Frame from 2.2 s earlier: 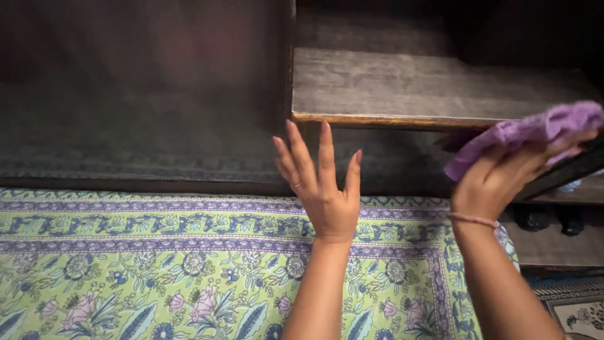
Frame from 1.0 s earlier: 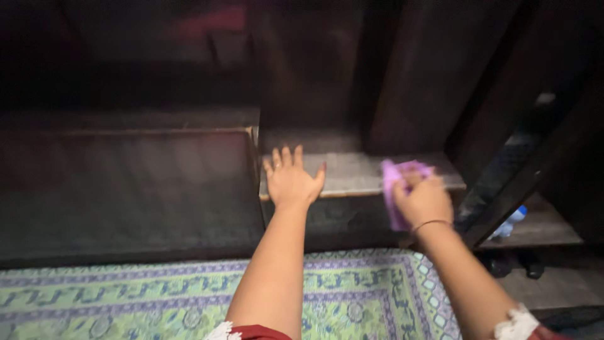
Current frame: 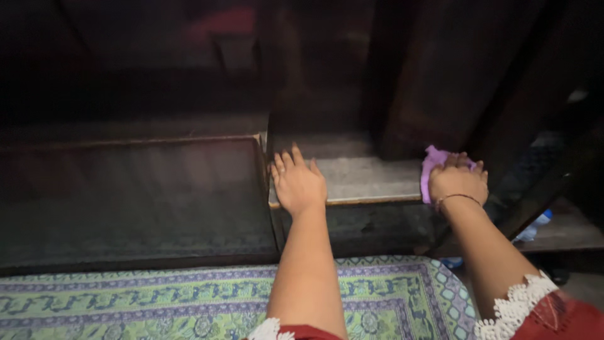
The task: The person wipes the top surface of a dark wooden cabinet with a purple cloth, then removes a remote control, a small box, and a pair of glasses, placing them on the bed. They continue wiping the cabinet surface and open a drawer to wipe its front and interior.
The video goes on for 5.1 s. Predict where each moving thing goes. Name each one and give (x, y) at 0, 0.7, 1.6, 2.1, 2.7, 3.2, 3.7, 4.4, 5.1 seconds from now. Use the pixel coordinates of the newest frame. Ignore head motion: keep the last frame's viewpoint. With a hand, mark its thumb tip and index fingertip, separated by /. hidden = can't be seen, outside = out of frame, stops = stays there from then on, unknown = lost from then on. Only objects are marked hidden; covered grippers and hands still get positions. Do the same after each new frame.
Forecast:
purple cloth: (442, 168) (358, 174) (351, 177) (344, 149) (341, 156) (343, 142) (338, 147) (342, 168) (340, 151)
left hand: (314, 160)/(291, 145) (315, 161)/(296, 146) (313, 157)/(296, 145) (318, 160)/(296, 146) (321, 161)/(297, 145) (327, 161)/(306, 151) (324, 158)/(302, 151) stops
right hand: (439, 166)/(455, 152) (350, 173)/(364, 154) (344, 177)/(350, 158) (336, 148)/(345, 129) (333, 171)/(335, 151) (333, 151)/(329, 130) (335, 161)/(336, 143) (336, 176)/(337, 159) (333, 158)/(336, 142)

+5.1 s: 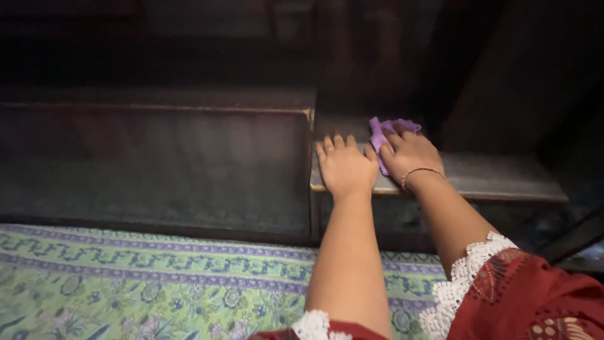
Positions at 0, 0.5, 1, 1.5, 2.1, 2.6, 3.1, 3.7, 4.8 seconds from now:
purple cloth: (391, 137) (392, 160) (394, 134) (396, 132) (394, 143) (392, 120) (393, 137) (389, 123) (388, 156)
left hand: (369, 146)/(346, 135) (367, 146)/(344, 137) (370, 148)/(349, 135) (371, 144)/(350, 133) (372, 144)/(351, 136) (377, 143)/(354, 135) (368, 141)/(355, 136) (367, 139)/(356, 137) (389, 147)/(373, 132)
right hand: (383, 144)/(386, 127) (389, 170)/(390, 150) (389, 137)/(390, 118) (388, 143)/(386, 119) (384, 149)/(390, 133) (382, 129)/(386, 112) (386, 145)/(388, 128) (380, 135)/(382, 116) (403, 125)/(403, 104)

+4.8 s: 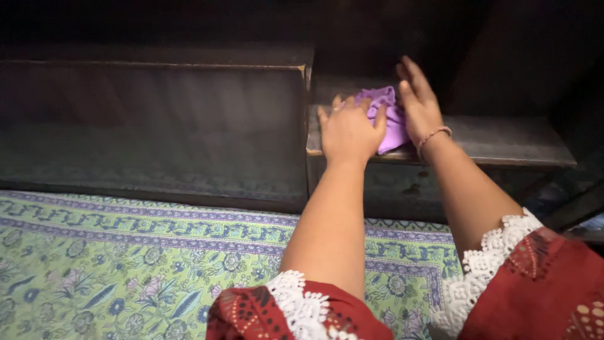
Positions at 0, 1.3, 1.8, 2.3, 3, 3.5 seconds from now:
purple cloth: (383, 117) (358, 97) (357, 101) (351, 112) (342, 99) (342, 115)
left hand: (384, 106)/(368, 92) (390, 97)/(375, 80) (387, 103)/(372, 84) (379, 113)/(361, 97) (370, 100)/(352, 84) (365, 116)/(348, 97)
right hand: (399, 82)/(400, 59) (406, 107)/(401, 87) (408, 102)/(407, 92) (413, 104)/(410, 96) (410, 106)/(406, 98) (408, 109)/(406, 101)

